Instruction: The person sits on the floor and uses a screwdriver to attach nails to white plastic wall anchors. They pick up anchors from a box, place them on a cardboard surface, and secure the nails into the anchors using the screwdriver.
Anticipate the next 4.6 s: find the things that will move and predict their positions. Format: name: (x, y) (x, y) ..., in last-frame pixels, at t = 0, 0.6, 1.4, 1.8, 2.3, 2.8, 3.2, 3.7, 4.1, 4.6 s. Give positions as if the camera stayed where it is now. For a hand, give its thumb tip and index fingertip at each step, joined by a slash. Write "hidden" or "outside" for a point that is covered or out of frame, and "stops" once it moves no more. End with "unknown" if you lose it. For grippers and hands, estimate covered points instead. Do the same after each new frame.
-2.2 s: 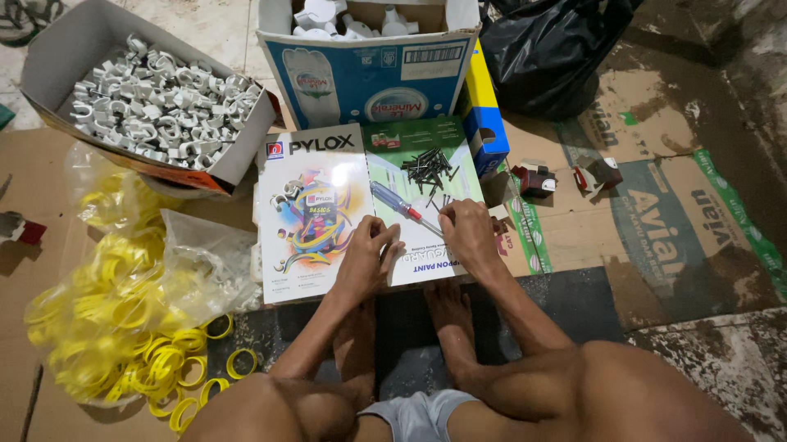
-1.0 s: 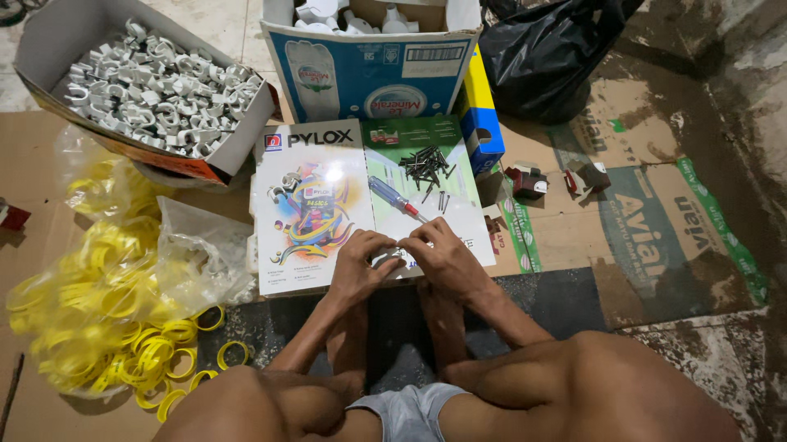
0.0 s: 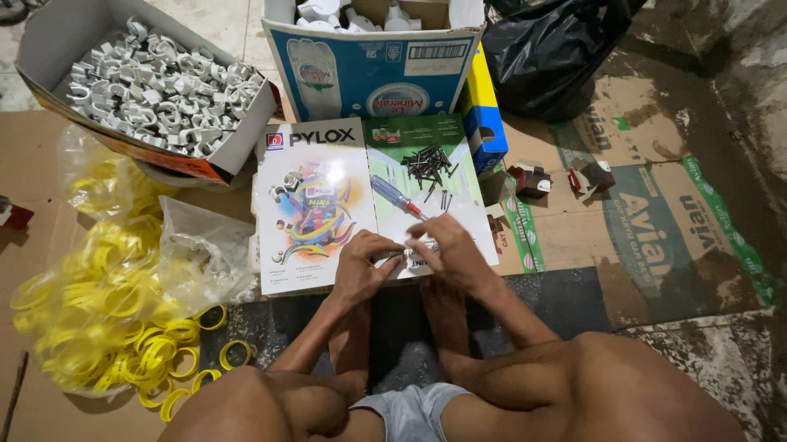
screwdriver with blue and red handle: (408, 205) (417, 222) (439, 255) (445, 252) (434, 255) (437, 255) (417, 208) (403, 204) stops
white plastic clip anchor: (405, 253) (403, 254) (402, 252) (402, 251) (401, 252) (401, 253) (375, 221) (358, 213) (348, 205) (260, 136)
small dark nail: (406, 249) (403, 251) (402, 249) (402, 249) (392, 237) (383, 226) (375, 217) hidden hidden hidden
left hand: (402, 259)/(401, 250) (401, 256)/(402, 249) (403, 256)/(401, 251) (403, 255)/(400, 254) (401, 257)/(398, 255) (401, 257)/(400, 254) (382, 227)/(374, 207) (357, 210)/(356, 200) (349, 207)/(348, 199) (255, 132)/(247, 132)
right hand: (407, 241)/(410, 235) (445, 240)/(447, 236) (463, 277)/(462, 275) (465, 276)/(463, 274) (458, 276)/(456, 276) (458, 274)/(461, 276) (430, 218)/(436, 223) (416, 217)/(423, 212) stops

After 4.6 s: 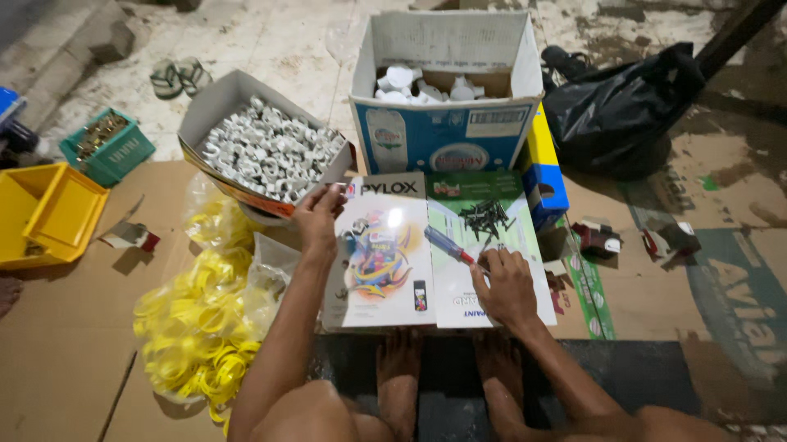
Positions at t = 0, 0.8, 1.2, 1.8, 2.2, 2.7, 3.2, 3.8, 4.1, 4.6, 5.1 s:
white plastic clip anchor: hidden hidden hidden (412, 259) (430, 277) (432, 278) (456, 301) stops
small dark nail: hidden hidden hidden hidden hidden (506, 244) (494, 264) (464, 295) stops
left hand: (337, 186)/(331, 185) (358, 206)/(353, 197) (367, 226)/(358, 219) (414, 265)/(417, 256) (432, 282)/(429, 270) (437, 281)/(433, 271) (458, 307)/(452, 302) (458, 305)/(454, 298) (458, 307)/(454, 303) (457, 307)/(456, 299) (458, 307)/(461, 300)
right hand: (473, 268)/(482, 262) (474, 265)/(481, 261) (473, 266)/(482, 262) (515, 247)/(514, 246) (505, 258)/(515, 250) (500, 253)/(508, 239) (492, 263)/(498, 257) (466, 287)/(470, 283) (460, 296)/(462, 291) (460, 298)/(462, 296) (480, 262)/(482, 248)

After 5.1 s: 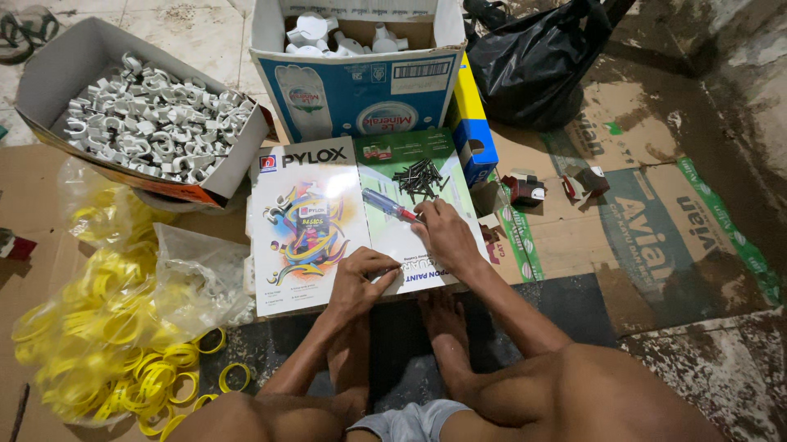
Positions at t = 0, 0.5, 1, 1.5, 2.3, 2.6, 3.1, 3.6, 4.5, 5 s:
screwdriver with blue and red handle: (401, 212) (431, 265) (439, 270) (437, 269) (439, 269) (436, 278) (435, 281) (436, 277) (392, 218) (392, 215)
white plastic clip anchor: (400, 268) (399, 269) (399, 267) (399, 267) (399, 268) (394, 271) (394, 271) (398, 270) (372, 241) (288, 189)
small dark nail: (401, 265) hidden hidden hidden (400, 265) hidden hidden hidden (374, 238) hidden
left hand: (397, 273)/(399, 265) (399, 271)/(400, 267) (400, 271)/(400, 266) (400, 272)/(401, 266) (399, 272)/(400, 265) (399, 273)/(396, 271) (398, 273)/(397, 272) (399, 274)/(398, 269) (377, 249)/(373, 235) (286, 179)/(277, 178)
right hand: (414, 224)/(416, 210) (449, 279)/(452, 272) (458, 283)/(460, 280) (456, 284)/(458, 281) (456, 283)/(460, 285) (455, 291)/(459, 292) (451, 294)/(459, 294) (453, 289)/(462, 291) (400, 228)/(408, 220) (399, 222)/(406, 219)

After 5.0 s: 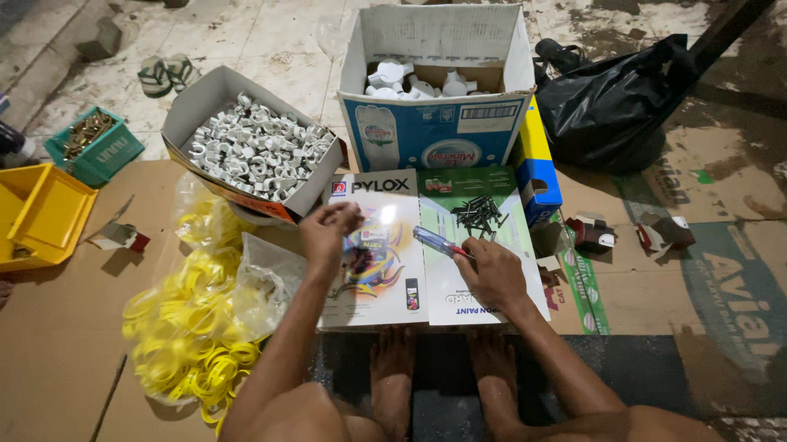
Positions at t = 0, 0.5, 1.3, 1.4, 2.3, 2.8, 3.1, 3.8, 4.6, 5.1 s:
white plastic clip anchor: (357, 215) (257, 137) hidden hidden hidden hidden hidden hidden hidden hidden
white plastic clip anchor: hidden hidden hidden hidden (348, 220) (396, 253) (421, 275) (436, 294) stops
small dark nail: hidden hidden hidden hidden hidden hidden (476, 245) (489, 244) (443, 289) (440, 293)
left hand: (356, 206)/(348, 205) (243, 126)/(240, 130) (251, 141)/(235, 126) (254, 142)/(239, 128) (353, 231)/(348, 218) (398, 264)/(399, 247) (419, 288)/(430, 277) (440, 299)/(438, 288) stops
right hand: (456, 256)/(463, 253) (456, 255)/(464, 250) (458, 255)/(466, 251) (457, 255)/(465, 251) (482, 241)/(487, 236) (480, 251)/(475, 249) (479, 252)/(477, 251) (490, 241)/(488, 242) (450, 289)/(448, 292) (442, 297)/(446, 295)

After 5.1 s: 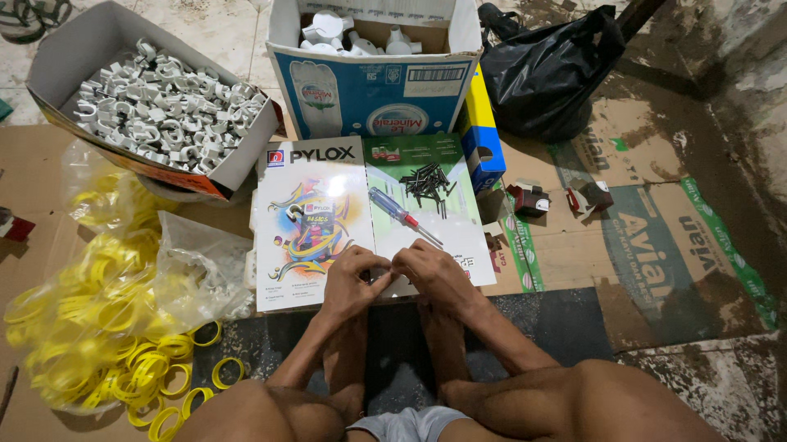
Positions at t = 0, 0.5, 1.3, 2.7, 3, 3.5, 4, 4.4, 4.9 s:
screwdriver with blue and red handle: (405, 217) (405, 217) (420, 247) (440, 264) (441, 268) (436, 272) stops
right hand: (395, 270)/(399, 267) (392, 271)/(391, 262) (439, 261)/(437, 248) (460, 282)/(456, 283) (463, 283)/(456, 284) (457, 286)/(456, 287) (450, 294)/(453, 292) (459, 287)/(458, 291) (454, 287)/(455, 292)

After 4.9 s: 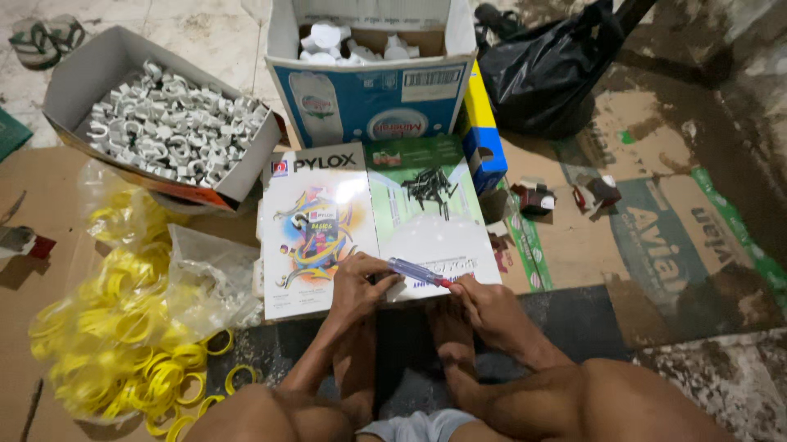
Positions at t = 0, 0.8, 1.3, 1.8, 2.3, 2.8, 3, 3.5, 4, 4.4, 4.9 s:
screwdriver with blue and red handle: (435, 279) (401, 219) (398, 223) (396, 224) (395, 222) (398, 224) (400, 227) (398, 228) (399, 224) (404, 212) (407, 211)
white plastic clip anchor: (400, 275) (359, 235) (349, 232) (329, 216) (127, 90) hidden hidden hidden hidden hidden hidden
white plastic clip anchor: hidden hidden hidden hidden hidden hidden hidden (275, 218) (275, 218) (276, 215) (338, 226)
left hand: (399, 278)/(396, 270) (365, 239)/(360, 226) (349, 233)/(348, 224) (331, 214)/(321, 211) (115, 93)/(132, 95) (318, 193)/(315, 184) (356, 218)/(356, 209) (367, 232)/(363, 219) (367, 232)/(364, 223) (302, 221)/(288, 202) (346, 232)/(339, 222)
right hand: (457, 290)/(458, 296) (409, 223)/(417, 228) (408, 230)/(415, 224) (405, 232)/(413, 224) (404, 228)/(412, 223) (406, 231)/(414, 226) (435, 215)/(434, 213) (437, 219)/(443, 211) (441, 214)/(443, 214) (451, 208)/(446, 206) (435, 217)/(435, 215)

